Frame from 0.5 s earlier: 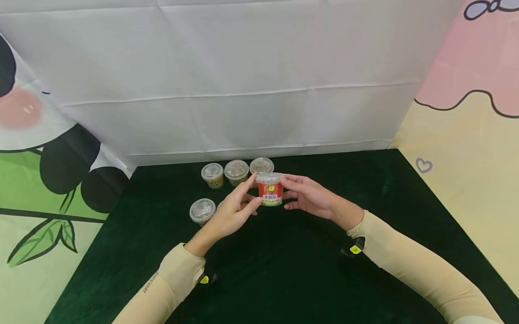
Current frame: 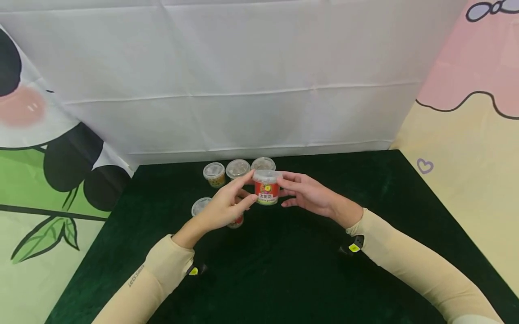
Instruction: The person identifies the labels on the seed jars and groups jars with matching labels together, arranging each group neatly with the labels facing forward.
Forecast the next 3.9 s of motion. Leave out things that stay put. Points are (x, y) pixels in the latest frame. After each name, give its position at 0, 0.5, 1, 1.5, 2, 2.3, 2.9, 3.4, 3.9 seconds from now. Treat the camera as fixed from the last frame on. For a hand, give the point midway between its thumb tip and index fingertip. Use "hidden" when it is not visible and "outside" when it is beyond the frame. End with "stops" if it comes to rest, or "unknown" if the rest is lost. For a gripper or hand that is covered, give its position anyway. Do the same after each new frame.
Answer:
red-labeled seed jar with clear lid: (267, 188) (262, 182) (261, 187) (261, 193) (261, 203) (262, 206) stops
left hand: (248, 183) (246, 177) (248, 181) (249, 189) (250, 200) (251, 203) stops
right hand: (267, 177) (263, 172) (260, 178) (260, 187) (261, 198) (261, 200) stops

